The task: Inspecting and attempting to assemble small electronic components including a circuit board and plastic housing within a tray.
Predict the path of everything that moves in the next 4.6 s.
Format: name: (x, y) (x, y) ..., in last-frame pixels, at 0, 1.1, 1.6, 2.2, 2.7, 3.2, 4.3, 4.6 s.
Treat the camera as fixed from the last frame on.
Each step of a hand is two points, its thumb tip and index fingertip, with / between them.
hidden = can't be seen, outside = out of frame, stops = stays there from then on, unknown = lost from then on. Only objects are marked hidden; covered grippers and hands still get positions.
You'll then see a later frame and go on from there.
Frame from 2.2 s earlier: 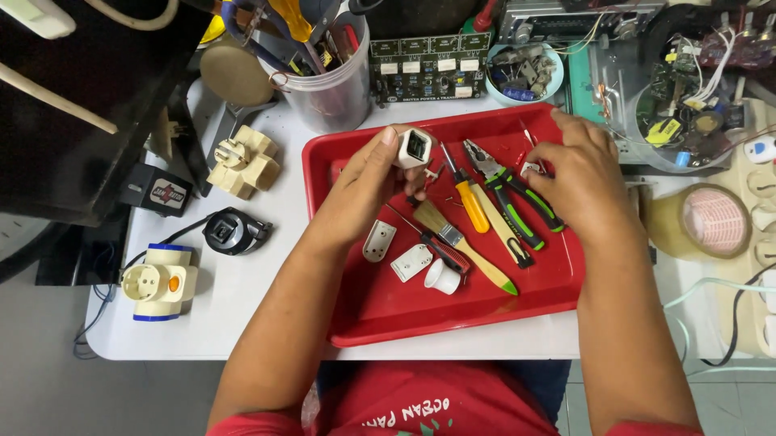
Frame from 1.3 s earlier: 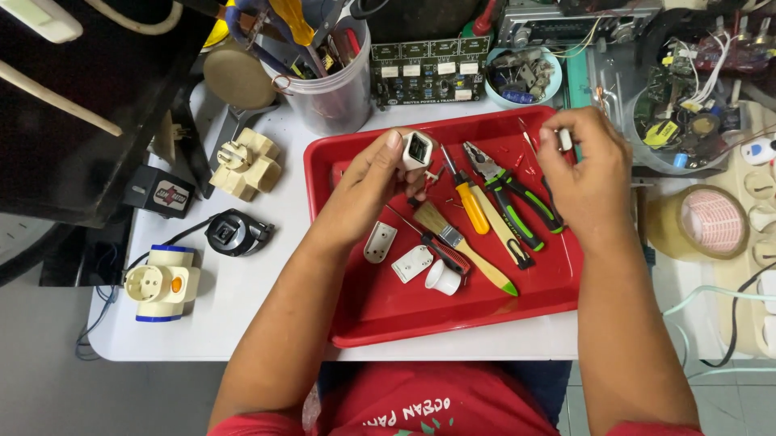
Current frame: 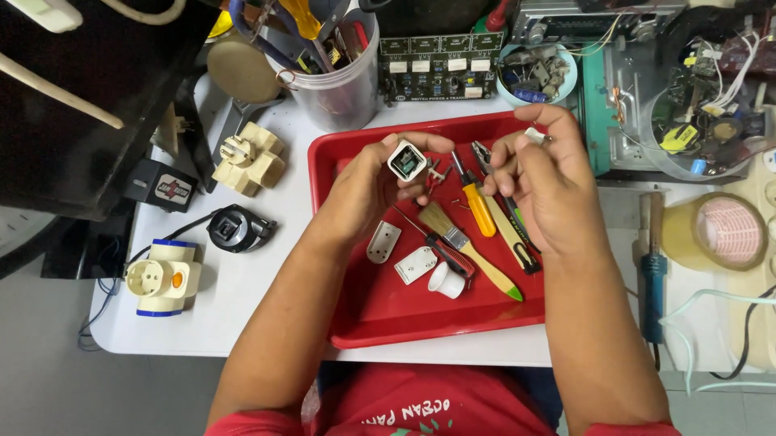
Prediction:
white USB charger housing: (406, 161) (405, 166) (407, 167) (421, 150) (417, 141) (409, 142) (376, 137) (377, 143)
white two-pin plug cap: (535, 137) (502, 153) (495, 158) (522, 145) (645, 158) hidden hidden hidden
left hand: (398, 138)/(448, 150) (394, 138)/(450, 141) (396, 140)/(452, 145) (401, 141)/(437, 140) (412, 145)/(424, 155) (406, 142)/(420, 145) (356, 115)/(413, 108) (358, 118)/(416, 109)
right hand: (518, 142)/(515, 121) (494, 158)/(491, 139) (503, 155)/(488, 132) (555, 130)/(517, 118) (660, 100)/(636, 113) (575, 139)/(560, 154) (504, 206)/(519, 173) (505, 215)/(517, 178)

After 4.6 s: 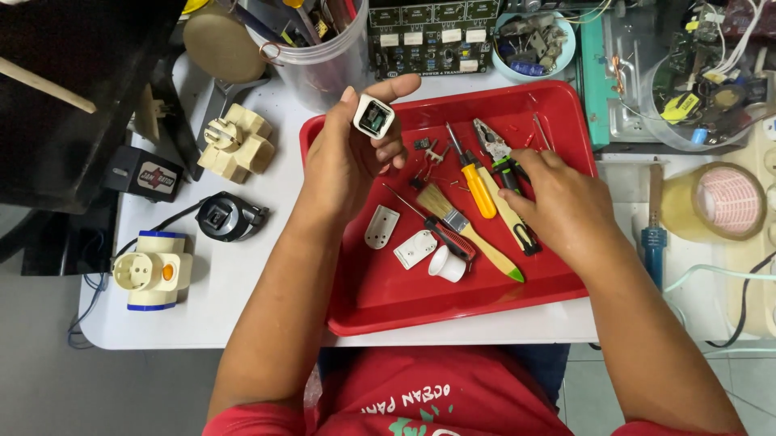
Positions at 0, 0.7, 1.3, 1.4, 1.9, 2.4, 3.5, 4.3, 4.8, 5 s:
white USB charger housing: (373, 117) (379, 96) (381, 98) (379, 99) (390, 106) (405, 112) (410, 113) (412, 123) (429, 130) (436, 134)
white two-pin plug cap: hidden hidden hidden hidden (564, 174) (538, 149) (527, 167) (512, 168) (505, 173) (505, 165)
green and black pliers: (506, 163) (531, 149) (520, 167) (518, 170) (491, 140) stops
left hand: (352, 89)/(413, 79) (354, 83)/(402, 86) (355, 86)/(405, 86) (356, 86)/(404, 86) (371, 96)/(414, 90) (397, 107)/(414, 109) (392, 103)/(413, 113) (395, 100)/(426, 132) (434, 137)/(428, 113) (452, 159)/(445, 130)
right hand: (505, 192)/(517, 153) (532, 184)/(540, 137) (509, 198)/(531, 155) (507, 198)/(527, 160) (560, 156)/(549, 135) (557, 150)/(553, 130) (532, 149)/(519, 144) (517, 169)/(505, 161) (501, 176)/(498, 167) (505, 168)/(497, 155)

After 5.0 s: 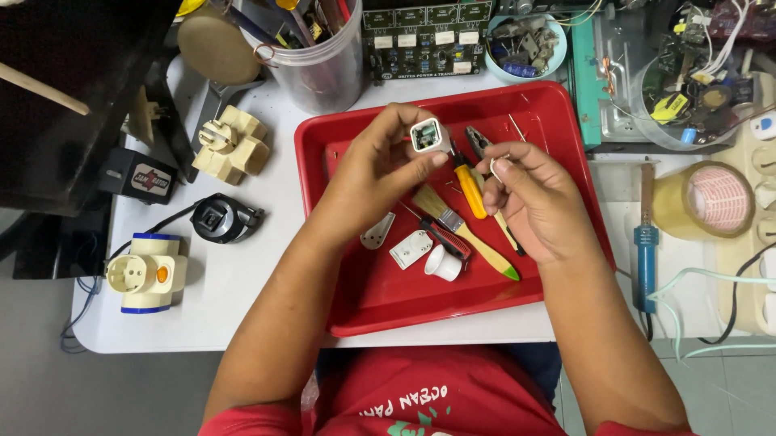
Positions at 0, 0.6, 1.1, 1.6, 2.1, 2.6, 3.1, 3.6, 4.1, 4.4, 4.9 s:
white USB charger housing: (428, 137) (442, 152) (442, 154) (443, 155) (443, 158) (444, 157) (441, 160) (450, 169) stops
white two-pin plug cap: (497, 167) (499, 165) (497, 164) (492, 157) (498, 164) (494, 168) (487, 166) (474, 168) (467, 169) stops
left hand: (444, 161)/(436, 132) (444, 170)/(452, 141) (438, 172)/(451, 142) (440, 173)/(451, 144) (450, 173)/(452, 143) (451, 174)/(453, 142) (450, 180)/(445, 153) (463, 193)/(464, 164) (462, 194)/(464, 160) (463, 191)/(465, 156) (465, 194)/(468, 155)
right hand: (497, 169)/(490, 157) (512, 164)/(507, 161) (500, 177)/(500, 159) (502, 171)/(498, 161) (518, 158)/(505, 161) (512, 167)/(503, 165) (508, 169)/(497, 163) (486, 174)/(481, 161) (477, 174)/(473, 162) stops

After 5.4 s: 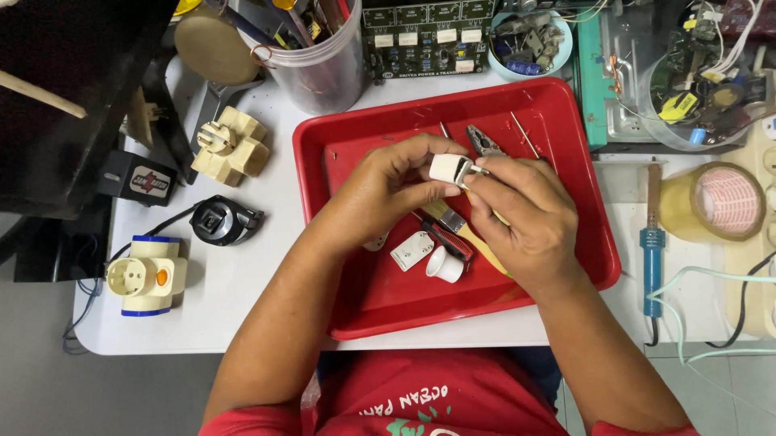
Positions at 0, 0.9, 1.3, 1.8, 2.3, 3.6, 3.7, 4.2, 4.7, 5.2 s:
white USB charger housing: (447, 168) (449, 182) (453, 176) (450, 176) (452, 172) (467, 201) (467, 202) (470, 167) (469, 168) (464, 165)
white two-pin plug cap: (466, 172) (465, 181) (465, 168) (461, 165) (460, 158) (474, 185) (474, 186) (471, 164) stops
left hand: (464, 195)/(471, 156) (460, 207)/(470, 167) (457, 191)/(475, 162) (463, 191)/(480, 164) (465, 189)/(471, 155) (481, 233)/(473, 178) (481, 234)/(475, 178) (474, 194)/(457, 149) (466, 182)/(462, 153) (471, 183)/(465, 149)
right hand: (473, 183)/(466, 177) (472, 191)/(460, 185) (458, 198)/(470, 160) (459, 176)/(461, 161) (455, 177)/(462, 154) (478, 227)/(483, 181) (480, 227)/(484, 185) (482, 200)/(512, 152) (472, 188)/(486, 146) (470, 180)/(478, 149)

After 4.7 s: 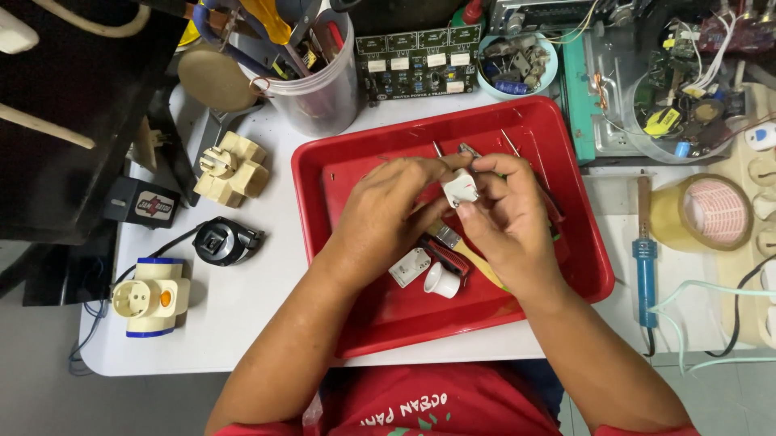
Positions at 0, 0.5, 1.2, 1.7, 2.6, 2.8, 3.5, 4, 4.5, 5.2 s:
white USB charger housing: (458, 189) (454, 185) (455, 196) (458, 194) (599, 52) (594, 42) (534, 75) stops
white two-pin plug cap: (463, 187) (462, 180) (462, 185) (468, 187) (619, 48) (610, 37) (536, 72) stops
left hand: (457, 202)/(452, 176) (463, 202)/(455, 171) (468, 220)/(456, 178) (463, 217)/(460, 177) (428, 173)/(412, 193) (431, 174)/(427, 176) (433, 175)/(427, 171) (421, 161)/(417, 177) (363, 155)/(368, 159) (386, 274)/(383, 274)
right hand: (464, 207)/(476, 166) (462, 198)/(469, 168) (473, 198)/(469, 175) (464, 208)/(464, 174) (603, 63)/(619, 39) (597, 54)/(609, 30) (563, 71)/(562, 31) (583, 74)/(593, 99) (555, 161)/(551, 166) (484, 208)/(497, 213)

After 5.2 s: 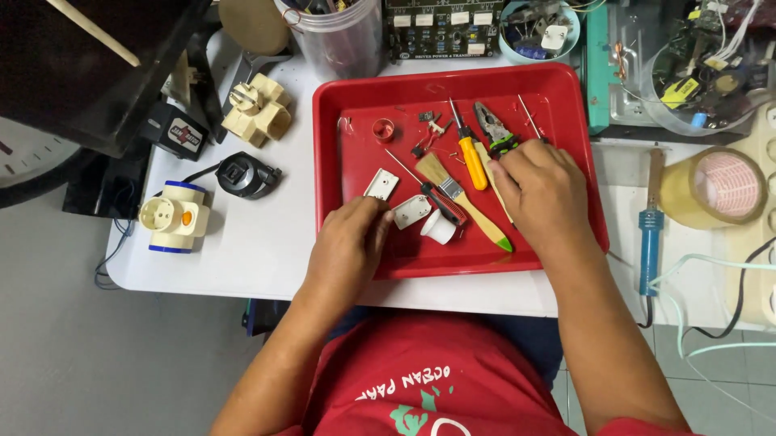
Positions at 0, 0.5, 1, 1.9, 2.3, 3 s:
right hand: (492, 163)/(504, 170) (495, 159)/(500, 137) (506, 159)/(509, 140) (528, 161)/(524, 161) (517, 171)/(518, 169) (495, 187)/(520, 166)

